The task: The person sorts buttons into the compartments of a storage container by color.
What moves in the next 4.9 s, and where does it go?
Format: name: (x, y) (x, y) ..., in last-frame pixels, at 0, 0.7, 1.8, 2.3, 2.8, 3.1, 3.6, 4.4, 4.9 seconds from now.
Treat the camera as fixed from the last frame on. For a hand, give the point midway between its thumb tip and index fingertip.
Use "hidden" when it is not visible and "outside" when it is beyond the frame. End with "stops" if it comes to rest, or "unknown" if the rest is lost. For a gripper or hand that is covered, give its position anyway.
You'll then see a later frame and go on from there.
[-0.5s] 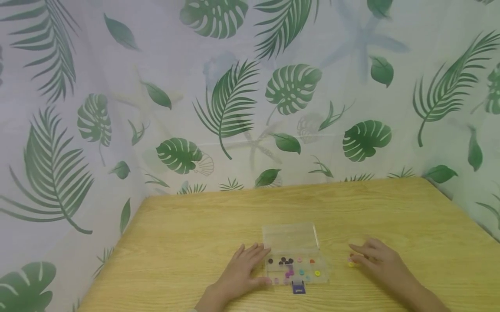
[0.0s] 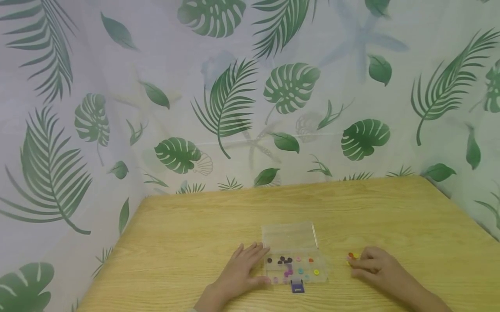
right hand: (349, 259) (348, 258) (347, 251) (340, 250) (324, 258) (323, 256) (332, 247) (353, 240) (353, 245)

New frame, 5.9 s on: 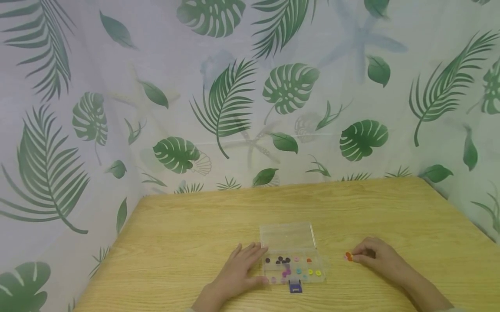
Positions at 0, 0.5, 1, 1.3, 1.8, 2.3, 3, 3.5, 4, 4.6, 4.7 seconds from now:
yellow button: (352, 255) (352, 255) (336, 258) (326, 259) (319, 266) (320, 271) (321, 279) stops
right hand: (352, 247) (351, 246) (341, 247) (329, 251) (320, 258) (324, 252) (343, 241) (348, 245) (350, 250) stops

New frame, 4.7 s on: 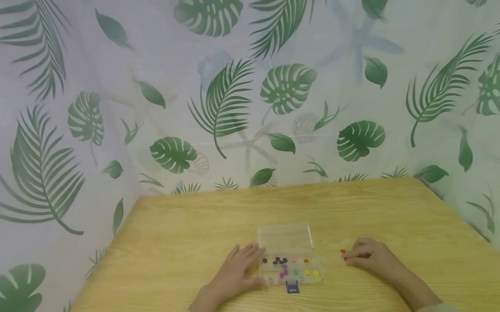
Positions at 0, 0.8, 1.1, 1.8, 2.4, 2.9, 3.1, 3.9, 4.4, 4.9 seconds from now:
orange button: (345, 258) (345, 257) (345, 255) (342, 250) (318, 249) (309, 252) (310, 253) (312, 259) stops
right hand: (344, 250) (343, 250) (344, 248) (342, 241) (321, 241) (312, 244) (312, 243) (335, 234) (342, 233) (341, 240)

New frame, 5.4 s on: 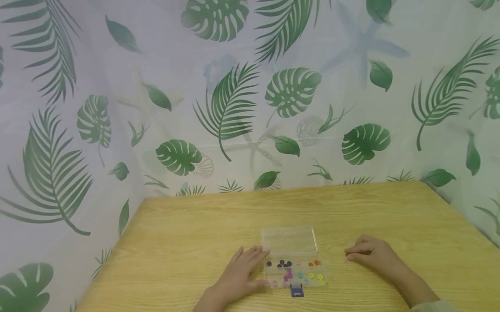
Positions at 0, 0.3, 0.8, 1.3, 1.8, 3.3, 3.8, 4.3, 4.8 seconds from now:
orange button: (347, 254) (346, 255) (344, 253) (341, 252) (338, 250) (317, 261) stops
right hand: (345, 247) (345, 248) (344, 247) (345, 243) (338, 242) (326, 246) (341, 243) (343, 249) (344, 251)

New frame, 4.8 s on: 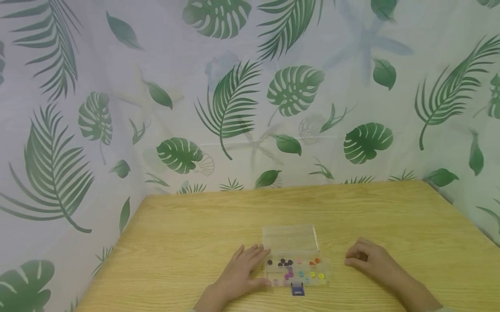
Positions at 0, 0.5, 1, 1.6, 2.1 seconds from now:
right hand: (344, 251) (345, 250) (343, 245) (321, 244) (305, 249)

